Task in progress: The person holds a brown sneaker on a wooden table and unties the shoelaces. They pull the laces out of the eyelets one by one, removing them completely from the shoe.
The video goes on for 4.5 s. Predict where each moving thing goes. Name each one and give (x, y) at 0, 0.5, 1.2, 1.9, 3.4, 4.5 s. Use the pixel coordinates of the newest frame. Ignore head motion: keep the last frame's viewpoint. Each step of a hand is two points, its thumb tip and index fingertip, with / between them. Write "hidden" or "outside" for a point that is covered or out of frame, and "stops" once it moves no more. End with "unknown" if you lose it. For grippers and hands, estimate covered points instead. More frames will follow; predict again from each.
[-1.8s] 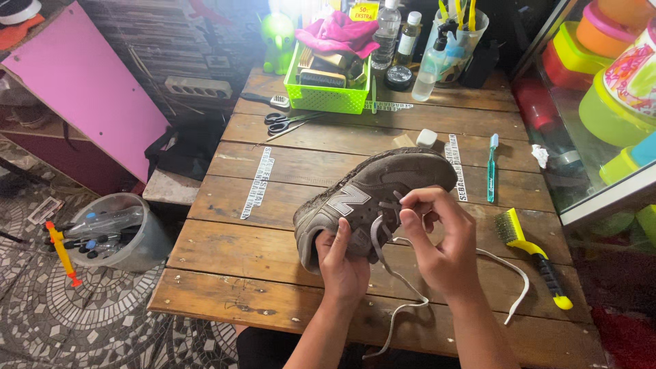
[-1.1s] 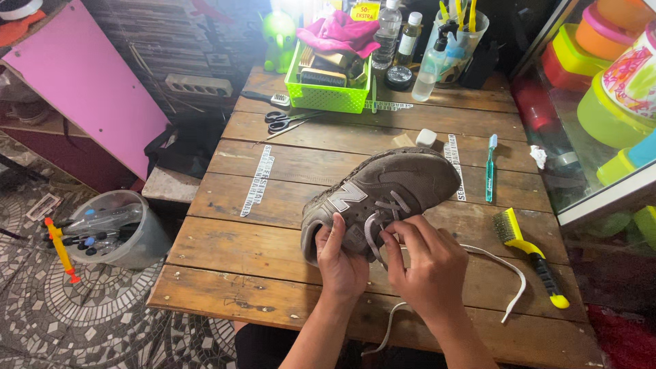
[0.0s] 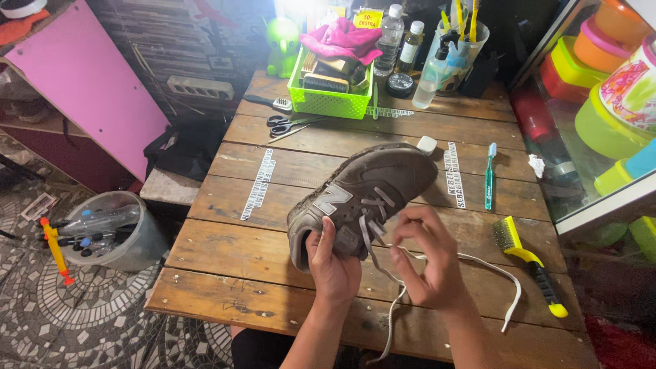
white shoelace: (385, 256) (389, 256) (391, 252) (382, 247) (414, 256) (387, 253)
right hand: (397, 252)/(396, 249) (391, 258)/(390, 264) (397, 265)/(403, 273) (383, 249)/(390, 252) (447, 263)/(451, 273) (389, 249)/(387, 249)

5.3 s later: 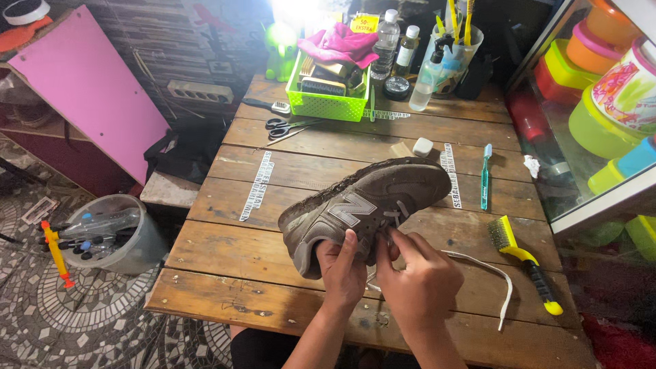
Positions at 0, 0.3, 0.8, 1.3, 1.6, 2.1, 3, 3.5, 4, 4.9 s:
brown sneaker: (362, 208) (357, 207) (366, 205) (359, 207) (363, 209) (365, 210) (361, 212) (352, 207) (352, 206) (344, 203)
white shoelace: (383, 246) (382, 245) (380, 255) (389, 258) (384, 285) (382, 289) (398, 264) (394, 255) (399, 255) (408, 261)
left hand: (350, 236)/(361, 224) (347, 235)/(355, 230) (339, 235)/(348, 223) (339, 235)/(346, 222) (346, 240)/(356, 223) (351, 242)/(356, 224) (350, 244)/(359, 230) (337, 236)/(342, 221) (328, 233)/(330, 213) (314, 231)/(327, 217)
right hand: (386, 241)/(387, 237) (381, 255)/(389, 279) (372, 253)/(383, 264) (405, 259)/(406, 244) (381, 235)/(380, 234) (384, 236)/(386, 231) (413, 248)/(400, 272) (404, 263)/(412, 274) (413, 273)/(428, 285) (460, 302)/(445, 314)

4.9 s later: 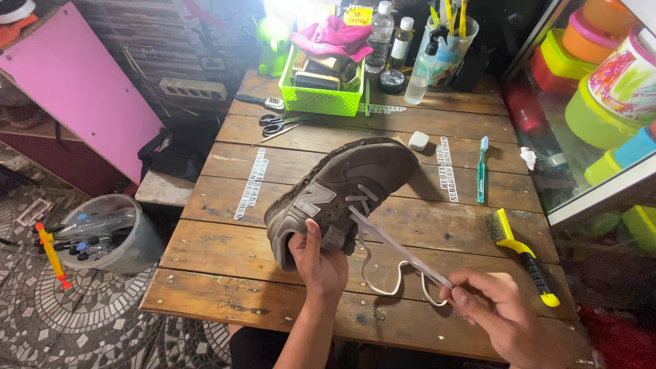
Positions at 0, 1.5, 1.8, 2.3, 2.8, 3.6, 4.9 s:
brown sneaker: (339, 199) (333, 199) (365, 206) (365, 208) (366, 209) (355, 207) (358, 209)
white shoelace: (404, 256) (403, 265) (383, 271) (371, 270) (389, 251) (401, 261) (377, 263)
left hand: (309, 228)/(321, 214) (307, 233)/(313, 214) (330, 232)/(343, 221) (342, 234)/(354, 218) (355, 239)/(362, 223) (341, 235)/(347, 227) (345, 237)/(352, 221)
right hand: (456, 297)/(442, 310) (488, 332)/(469, 306) (420, 251)/(417, 250) (392, 222)/(394, 226) (429, 218)/(427, 218) (422, 232)/(418, 237) (381, 227)/(394, 234)

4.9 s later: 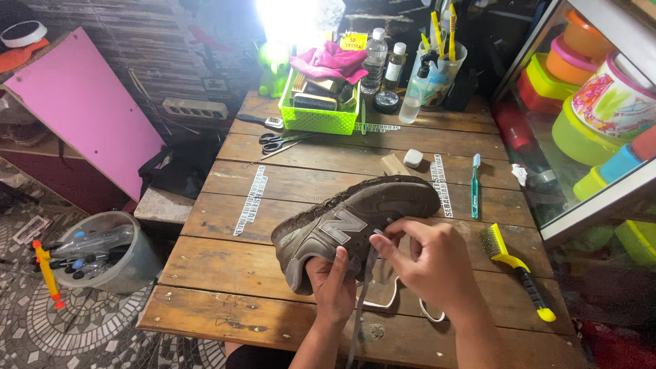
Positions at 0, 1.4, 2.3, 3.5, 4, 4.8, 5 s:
brown sneaker: (354, 224) (341, 224) (336, 222) (344, 224) stops
white shoelace: (373, 277) (408, 267) (413, 281) (429, 274) (401, 270) (397, 264) (403, 263)
left hand: (342, 252)/(348, 237) (329, 251)/(327, 234) (318, 250)/(320, 231) (326, 253)/(331, 233) (332, 258)/(330, 236) stops
right hand: (377, 242)/(389, 249) (503, 232)/(481, 241) (481, 249)/(473, 264) (384, 247)/(383, 249) (376, 253)/(386, 250) (391, 269)/(396, 270) (397, 264)/(394, 261)

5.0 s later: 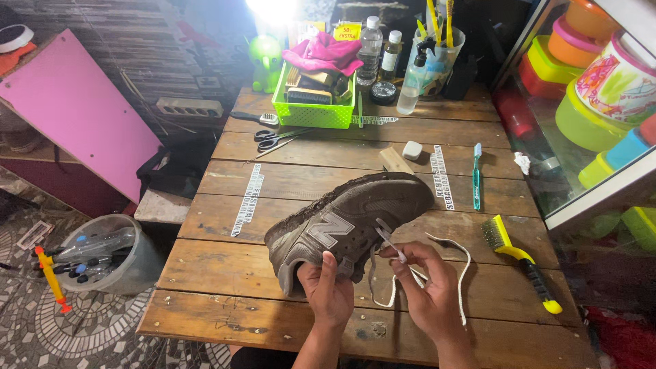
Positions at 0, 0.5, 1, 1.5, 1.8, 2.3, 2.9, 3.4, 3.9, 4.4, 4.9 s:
brown sneaker: (345, 225) (343, 226) (341, 223) (341, 221) (345, 224) (345, 224) (343, 223) (348, 224) (336, 224) (344, 224) (332, 220)
white shoelace: (402, 262) (406, 260) (406, 263) (406, 267) (387, 253) (398, 268) (403, 270) (399, 275) (392, 280) (386, 271) (391, 279)
left hand: (327, 260)/(326, 238) (325, 259)/(322, 235) (317, 257)/(318, 236) (318, 256)/(320, 232) (322, 258)/(321, 234) (320, 259)/(323, 235) (318, 256)/(321, 234) (321, 257)/(328, 236) (310, 258)/(319, 243) (318, 257)/(323, 235) (300, 254)/(308, 236)
right hand: (396, 264)/(393, 261) (416, 293)/(409, 293) (423, 286)/(408, 282) (429, 270)/(456, 248) (379, 264)/(383, 265) (384, 260)/(386, 262) (404, 291)/(406, 292) (385, 263)/(387, 270) (404, 311)/(412, 320) (383, 272)/(394, 274) (405, 313)/(412, 322)

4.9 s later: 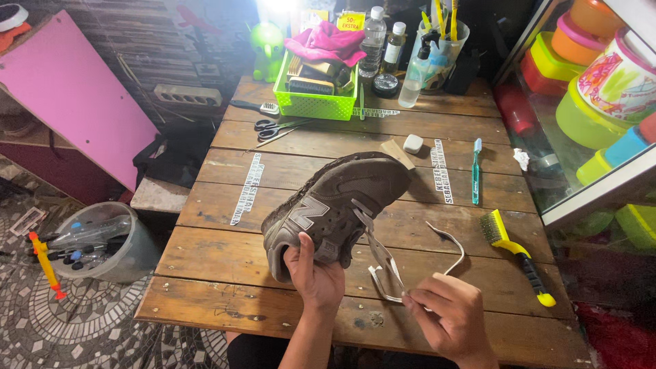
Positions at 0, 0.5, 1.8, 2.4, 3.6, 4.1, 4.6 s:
brown sneaker: (333, 209) (318, 202) (340, 213) (341, 217) (329, 212) stops
white shoelace: (392, 269) (399, 277) (394, 270) (402, 263) (419, 254) (431, 266) (441, 275)
left hand: (301, 242)/(309, 225) (283, 238)/(290, 214) (324, 246)/(327, 226) (328, 249)/(339, 240) (335, 227)/(331, 219) (334, 229)/(328, 219) (335, 231)/(325, 223)
right hand: (405, 301)/(411, 310) (455, 307)/(449, 292) (398, 239)/(391, 245) (412, 243)/(420, 254) (530, 344)/(514, 337) unknown

